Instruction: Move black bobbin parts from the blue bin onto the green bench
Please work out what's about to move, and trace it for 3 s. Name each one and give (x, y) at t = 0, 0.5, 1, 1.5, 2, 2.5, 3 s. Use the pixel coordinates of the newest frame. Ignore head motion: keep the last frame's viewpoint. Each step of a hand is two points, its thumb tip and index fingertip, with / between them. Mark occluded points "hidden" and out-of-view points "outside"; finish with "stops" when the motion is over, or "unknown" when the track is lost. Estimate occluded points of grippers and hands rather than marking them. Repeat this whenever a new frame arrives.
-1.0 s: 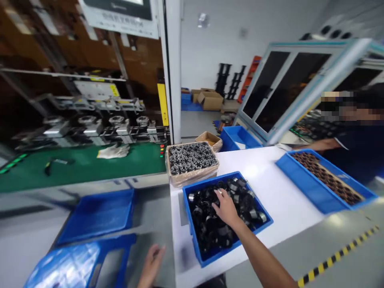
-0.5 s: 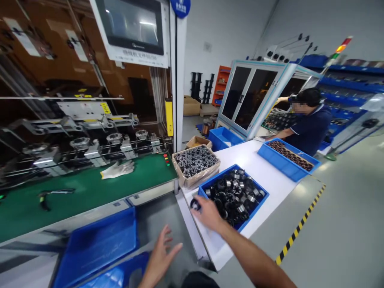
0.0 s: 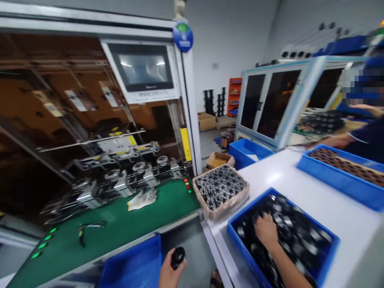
black bobbin: (178, 257) (163, 202) (165, 196) (171, 182) (175, 177) stops
black bobbin: (260, 219) (250, 209) (179, 194) (179, 182) stops
black bobbin: hidden hidden hidden hidden hidden (243, 221) (232, 208)
black bobbin: hidden hidden hidden hidden (264, 230) (261, 225) (258, 218)
left hand: (186, 259)/(178, 250) (167, 204)/(163, 203) (170, 200)/(167, 195) (175, 187)/(171, 182) (215, 218)/(218, 213) (235, 231)/(240, 227) (237, 216)/(232, 209)
right hand: (257, 221)/(258, 219) (246, 209)/(248, 213) (180, 199)/(180, 198) (204, 222)/(203, 212) (263, 233)/(260, 226) (265, 235)/(258, 222) (260, 222)/(266, 215)

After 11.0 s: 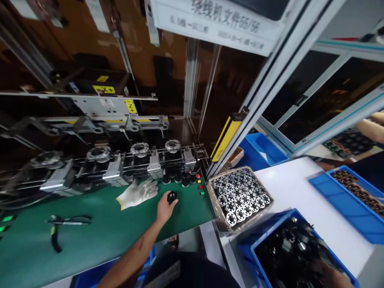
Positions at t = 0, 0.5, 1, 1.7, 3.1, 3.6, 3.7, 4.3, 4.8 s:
black bobbin: (172, 197) (174, 184) (174, 184) hidden hidden hidden hidden hidden hidden
black bobbin: (321, 270) (194, 220) (193, 190) hidden hidden hidden hidden hidden hidden
black bobbin: hidden hidden hidden (321, 278) (172, 207) (178, 185) (179, 192) hidden hidden
black bobbin: hidden hidden hidden hidden (293, 216) (232, 218) (209, 219) hidden hidden
left hand: (176, 200)/(170, 193) (173, 207)/(173, 198) (191, 202)/(195, 198) (200, 194)/(192, 187) (177, 211)/(168, 202) (180, 193)/(174, 186) (182, 199)/(177, 190) (132, 215)/(122, 209) (188, 200)/(189, 193)
right hand: (322, 278)/(312, 266) (194, 221)/(196, 218) (202, 220)/(203, 213) (323, 272)/(328, 271) (295, 216)/(296, 216) (234, 220)/(232, 211) (212, 221)/(208, 211) (202, 217)/(198, 210) (254, 230)/(252, 220)

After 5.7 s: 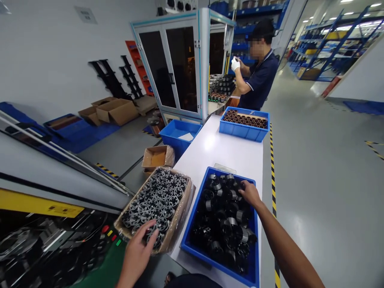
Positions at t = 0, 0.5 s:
black bobbin: (223, 207) (179, 248)
left hand: (157, 230)/(156, 222) (180, 237)/(186, 234)

